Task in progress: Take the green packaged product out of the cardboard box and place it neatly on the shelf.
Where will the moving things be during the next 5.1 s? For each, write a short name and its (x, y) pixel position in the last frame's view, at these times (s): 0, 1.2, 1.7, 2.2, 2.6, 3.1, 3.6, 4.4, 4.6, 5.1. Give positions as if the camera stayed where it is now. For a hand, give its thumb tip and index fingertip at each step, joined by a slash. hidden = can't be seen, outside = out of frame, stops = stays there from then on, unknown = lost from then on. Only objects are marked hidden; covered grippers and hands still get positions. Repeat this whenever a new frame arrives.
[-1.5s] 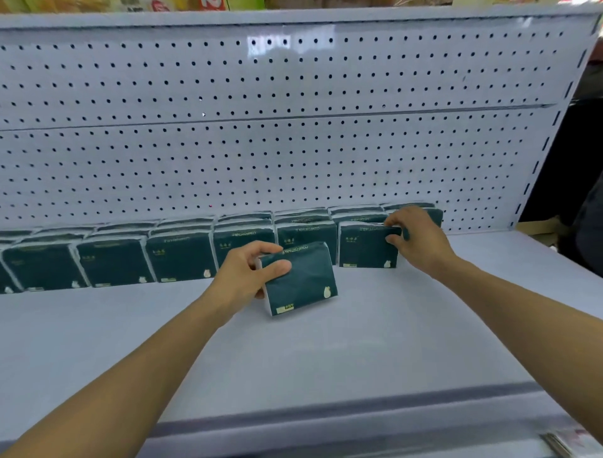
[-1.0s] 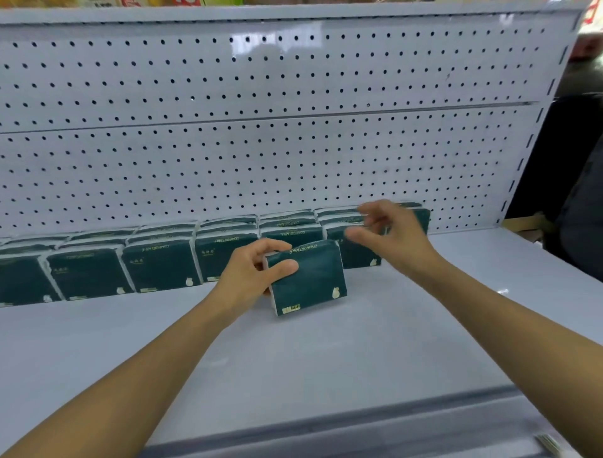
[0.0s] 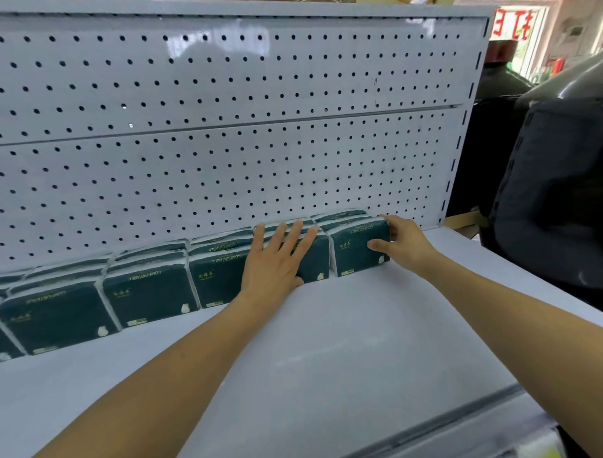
left hand: (308, 271)/(312, 222) outside/(225, 385) unknown
right hand: (370, 242)/(369, 224) (367, 433)/(372, 357) unknown

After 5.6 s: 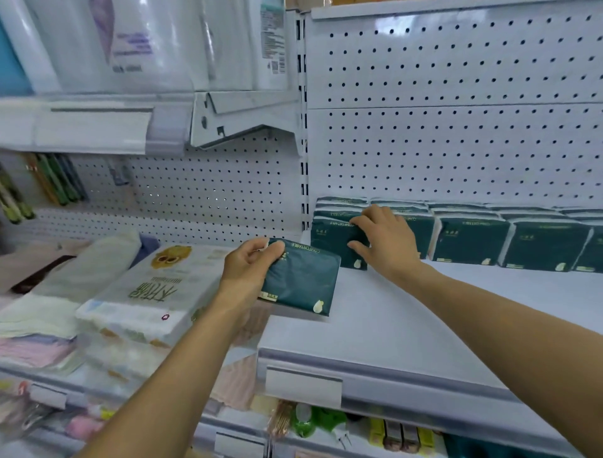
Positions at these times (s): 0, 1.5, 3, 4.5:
green tissue pack: (300, 277) (400, 241) stops
left hand: (279, 241)/(273, 238) (356, 245)/(327, 198) outside outside
right hand: (351, 241)/(354, 220) (415, 243)/(415, 217) outside outside

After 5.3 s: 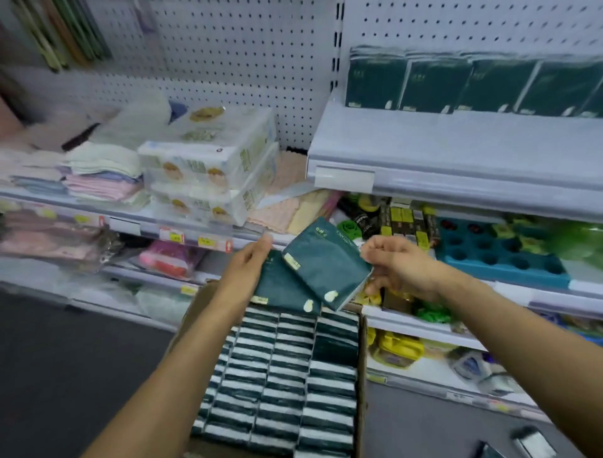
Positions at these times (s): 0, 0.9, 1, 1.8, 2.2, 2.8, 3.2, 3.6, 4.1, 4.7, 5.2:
green tissue pack: (327, 263) (509, 93) (525, 102) (494, 91) (502, 88) stops
green tissue pack: (285, 284) (375, 135) (399, 125) (446, 97) (466, 91) (586, 103) (560, 97) (565, 91) (572, 87) stops
left hand: (269, 235)/(280, 251) (381, 96)/(357, 96) (406, 88)/(381, 89) (450, 62)/(427, 68) (462, 54)/(451, 60) (508, 103)/(531, 42) (503, 102)/(523, 46) (510, 98)/(530, 39) (451, 175)/(453, 122) (317, 336)/(312, 316) (319, 369)/(315, 353)
right hand: (359, 254)/(361, 257) (529, 93)/(538, 63) (539, 102)/(544, 75) (503, 102)/(513, 73) (513, 59)/(533, 16) (597, 106)/outside (574, 100)/(583, 73) (575, 93)/(594, 55) (508, 162)/(522, 129) (366, 335)/(363, 323) (342, 351)/(345, 335)

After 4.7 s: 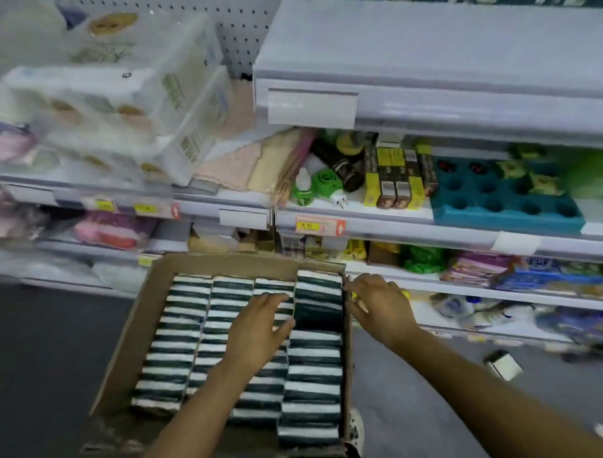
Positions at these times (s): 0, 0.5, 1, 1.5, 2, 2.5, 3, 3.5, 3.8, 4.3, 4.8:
green tissue pack: (318, 314) (313, 312) (324, 289) (411, 266) outside outside outside outside outside stops
green tissue pack: (316, 339) (315, 339) (298, 323) (332, 284) outside outside outside outside outside outside outside
left hand: (294, 314)/(287, 290) (301, 341)/(296, 322) (284, 318)/(283, 309) (298, 243)/(313, 243) outside outside outside outside outside outside outside
right hand: (351, 306)/(346, 292) (325, 319)/(327, 300) (334, 299)/(340, 287) (423, 257)/(418, 231) outside outside outside outside outside outside outside

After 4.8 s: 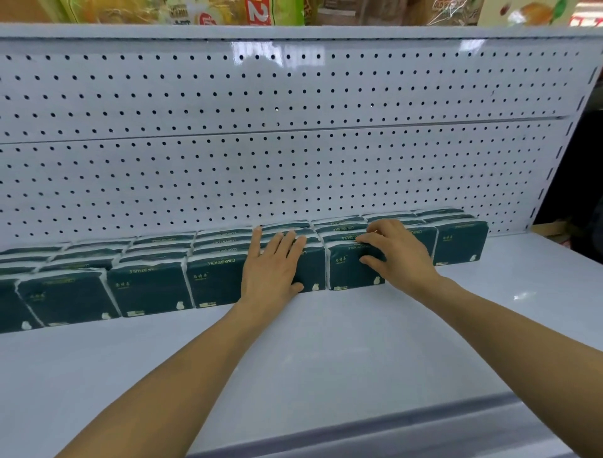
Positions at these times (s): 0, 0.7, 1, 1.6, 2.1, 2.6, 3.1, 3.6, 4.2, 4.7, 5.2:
green tissue pack: hidden hidden hidden outside outside outside outside outside (551, 374) (448, 272) (418, 256)
green tissue pack: hidden hidden hidden hidden outside outside outside outside outside (396, 313) (392, 291)
left hand: (306, 275)/(303, 228) (304, 345)/(267, 282) outside outside outside outside outside outside (384, 374)/(373, 345) (369, 275)/(364, 267) (370, 262)/(366, 255)
right hand: (363, 257)/(361, 237) (348, 335)/(349, 282) outside outside outside outside outside outside (552, 355)/(546, 321) (467, 262)/(452, 246) (435, 243)/(425, 230)

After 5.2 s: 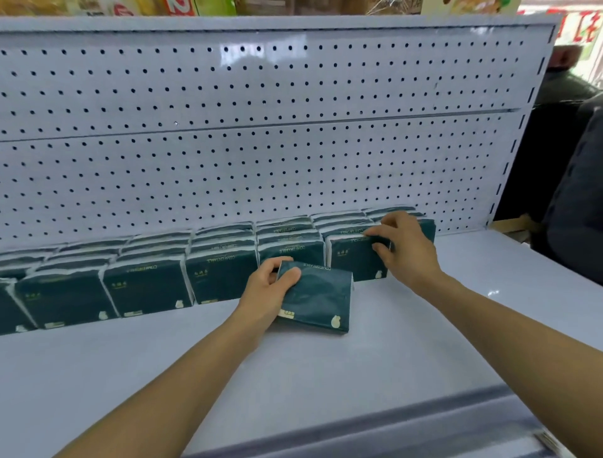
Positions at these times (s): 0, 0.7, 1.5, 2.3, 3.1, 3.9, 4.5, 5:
green tissue pack: (357, 257) (372, 256) (372, 256) (372, 256) hidden hidden hidden hidden
green tissue pack: (314, 297) (446, 276) (415, 247) (381, 287) hidden hidden hidden hidden
left hand: (299, 266)/(297, 257) (374, 259)/(375, 211) (369, 262)/(371, 215) (343, 389)/(305, 314) outside outside outside outside
right hand: (377, 243)/(367, 229) (458, 275)/(449, 258) (412, 247)/(425, 212) (405, 376)/(408, 314) outside outside outside outside

